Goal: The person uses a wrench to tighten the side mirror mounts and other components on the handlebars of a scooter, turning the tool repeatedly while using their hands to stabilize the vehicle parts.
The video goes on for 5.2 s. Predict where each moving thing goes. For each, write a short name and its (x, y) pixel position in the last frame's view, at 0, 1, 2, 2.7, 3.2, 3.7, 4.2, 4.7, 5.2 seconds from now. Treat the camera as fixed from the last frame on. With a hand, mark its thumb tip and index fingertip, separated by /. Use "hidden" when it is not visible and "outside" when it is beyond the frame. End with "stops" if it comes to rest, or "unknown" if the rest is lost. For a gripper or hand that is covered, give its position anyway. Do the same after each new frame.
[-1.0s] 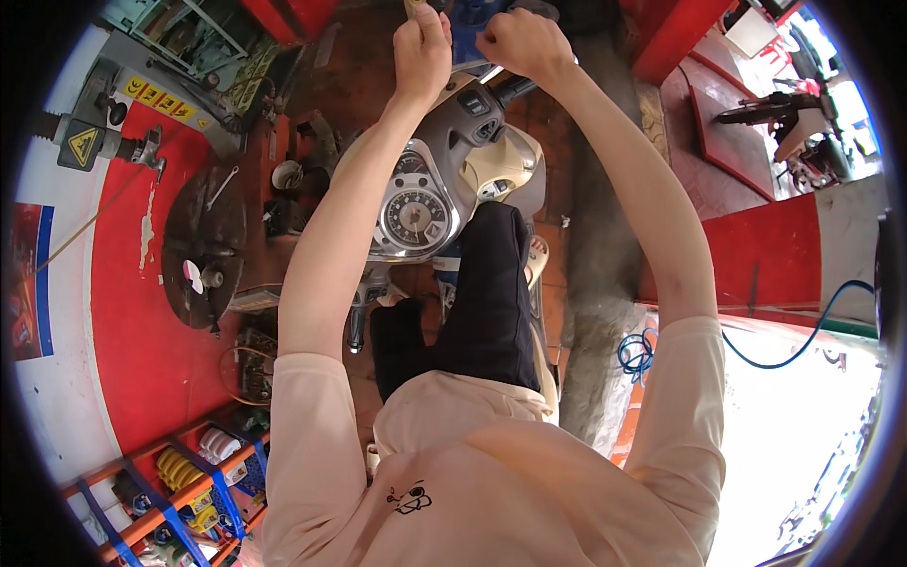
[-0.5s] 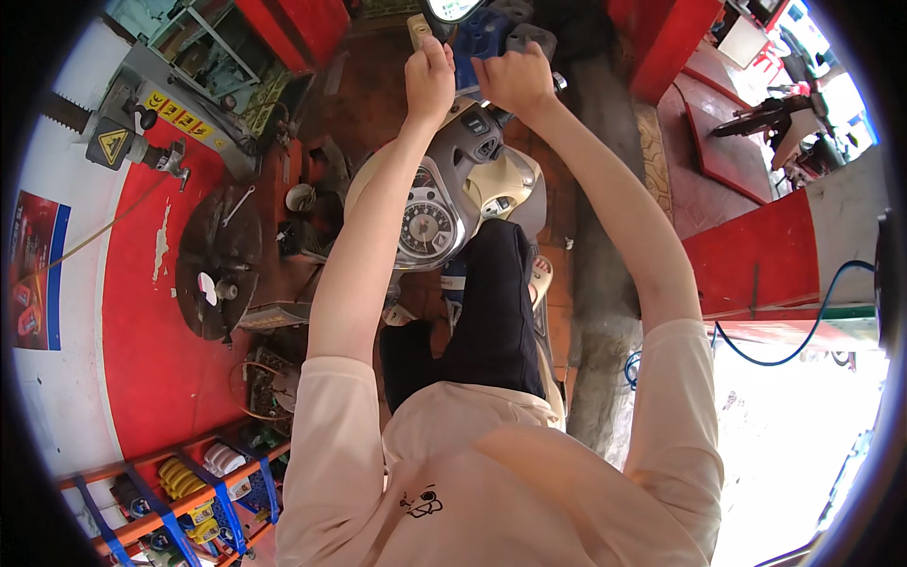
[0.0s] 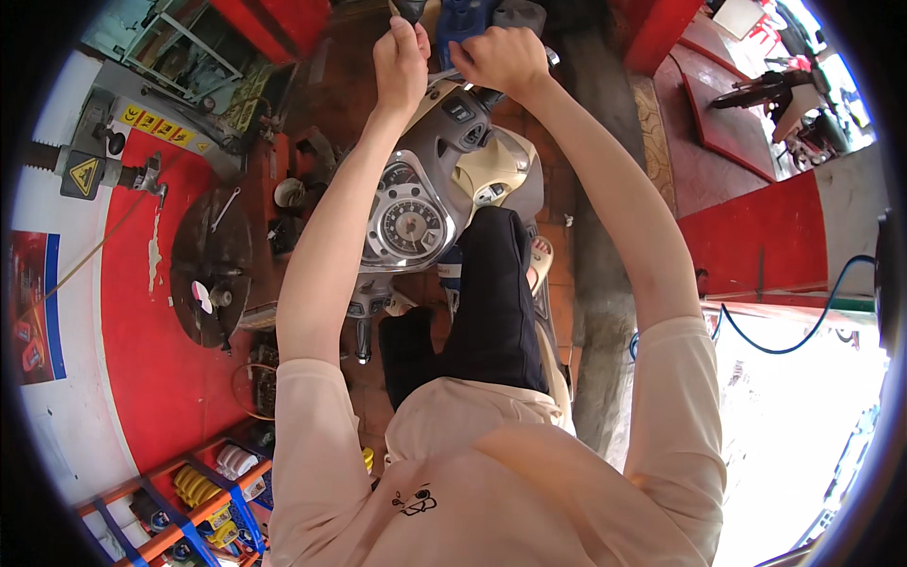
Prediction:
black-rimmed scooter side mirror: (410, 7) outside outside outside outside (420, 1) (421, 9) (420, 14) outside
left hand: (398, 15)/(419, 51) outside outside outside outside outside outside outside (438, 3)/(422, 3)
right hand: (459, 48)/(487, 60) (467, 54)/(484, 57) (483, 42)/(503, 51) (471, 62)/(496, 70) (463, 60)/(482, 63) (464, 55)/(482, 58) (462, 55)/(483, 60) (465, 55)/(482, 57) (461, 47)/(485, 52)

